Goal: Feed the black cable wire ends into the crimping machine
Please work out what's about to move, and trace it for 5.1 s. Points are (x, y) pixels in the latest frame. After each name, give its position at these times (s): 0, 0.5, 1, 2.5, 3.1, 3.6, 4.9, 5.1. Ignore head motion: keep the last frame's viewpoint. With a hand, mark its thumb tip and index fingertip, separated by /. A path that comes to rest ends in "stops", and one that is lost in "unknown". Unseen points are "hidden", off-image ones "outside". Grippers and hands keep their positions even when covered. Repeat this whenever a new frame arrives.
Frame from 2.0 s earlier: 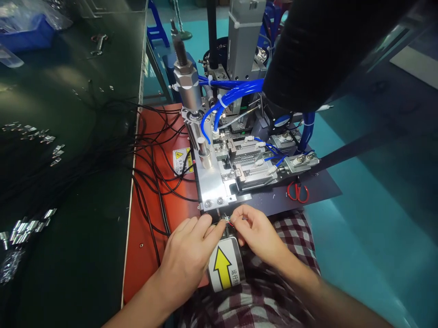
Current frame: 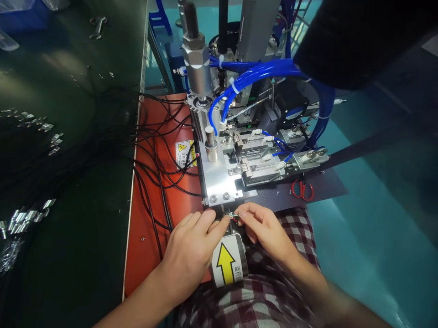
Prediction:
black cable with stripped wire ends: (229, 218) (234, 217) (233, 219) (233, 225) (236, 227) (239, 227) (248, 236) (246, 232)

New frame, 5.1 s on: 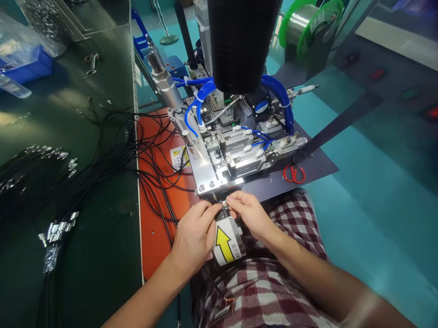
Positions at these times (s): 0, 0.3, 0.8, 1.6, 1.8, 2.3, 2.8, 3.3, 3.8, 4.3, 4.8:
black cable with stripped wire ends: (221, 205) (222, 205) (220, 208) (168, 204) stops
black cable with stripped wire ends: (170, 205) (170, 205) (170, 205) (170, 205) (170, 205) (180, 229) (195, 248) (202, 234) (231, 231) (228, 222) (227, 218)
left hand: (212, 215)/(222, 207) (214, 216)/(223, 206) (208, 216)/(219, 207) (187, 243)/(196, 217) (184, 246)/(195, 218) (176, 221)/(187, 204) (177, 247)/(181, 253) (183, 243)/(189, 241) (229, 240)/(236, 233) (232, 223)/(226, 227) (227, 222)/(229, 228)
right hand: (225, 197)/(231, 207) (228, 194)/(230, 207) (236, 193)/(234, 203) (261, 203)/(263, 212) (265, 208)/(268, 217) (270, 212)/(272, 222) (242, 226)/(243, 236) (246, 240)/(241, 229) (241, 231)/(235, 226) (236, 223)/(237, 221) (241, 208)/(240, 212)

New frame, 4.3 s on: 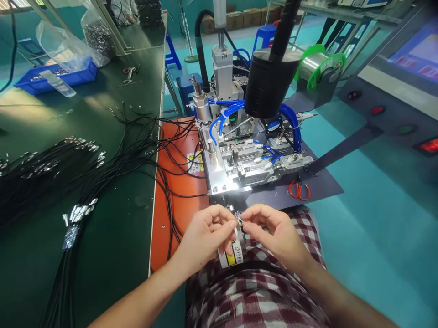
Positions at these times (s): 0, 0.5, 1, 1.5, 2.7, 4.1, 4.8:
black cable with stripped wire ends: (235, 221) (236, 218) (234, 218) (234, 217) (230, 219) (232, 220) (228, 206)
left hand: (241, 221)/(235, 226) (236, 220)/(237, 226) (236, 216)/(237, 225) (238, 218)/(238, 218) (232, 215)/(229, 227) (231, 220)/(228, 220) (220, 215)/(231, 210)
right hand: (243, 223)/(244, 221) (250, 209)/(247, 214) (242, 214)/(241, 218) (238, 217)/(240, 224) (234, 224)/(235, 225) (239, 209)/(243, 217) (234, 203)/(239, 209)

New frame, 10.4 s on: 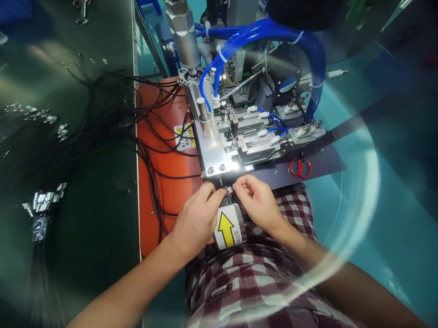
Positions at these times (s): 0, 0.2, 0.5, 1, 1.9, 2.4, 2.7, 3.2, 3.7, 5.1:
left hand: (218, 200)/(226, 193) (218, 201)/(226, 193) (218, 200)/(227, 193) (218, 200)/(227, 193) (218, 201)/(225, 193) (215, 200)/(224, 193) (215, 201)/(224, 194) (208, 207)/(222, 192) (216, 202)/(226, 197) (216, 200)/(227, 193)
right hand: (235, 185)/(236, 192) (235, 186)/(237, 192) (235, 186)/(237, 193) (238, 184)/(240, 191) (234, 184)/(239, 195) (228, 194)/(231, 202) (235, 190)/(234, 197) (234, 184)/(235, 193) stops

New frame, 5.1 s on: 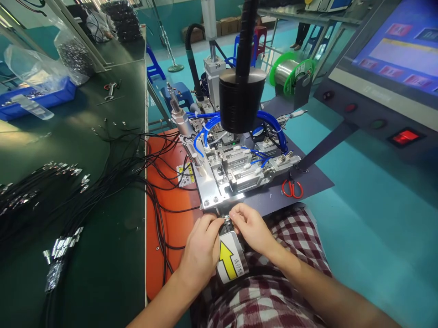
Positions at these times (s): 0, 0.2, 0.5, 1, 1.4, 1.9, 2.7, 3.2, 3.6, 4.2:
black cable with stripped wire ends: (224, 219) (225, 219) (226, 219) (226, 221) (226, 220) (225, 219) (181, 213) stops
black cable with stripped wire ends: (163, 240) (163, 240) (163, 240) (163, 240) (163, 240) (163, 240) (163, 240) (163, 240) (178, 247) (256, 265)
left hand: (217, 230)/(226, 222) (218, 230)/(227, 221) (219, 229)/(227, 221) (219, 230)/(226, 221) (218, 230)/(228, 220) (214, 226)/(225, 223) (194, 262)/(201, 233) (190, 223)/(196, 208) (169, 236)/(182, 235) (239, 264)/(250, 266)
right hand: (229, 212)/(233, 221) (229, 212)/(233, 221) (231, 214)/(234, 224) (236, 213)/(237, 220) (229, 211)/(233, 220) (232, 210)/(233, 222) (257, 223)/(260, 234) (260, 230)/(262, 239) (270, 225)/(272, 236) (247, 260)/(244, 235)

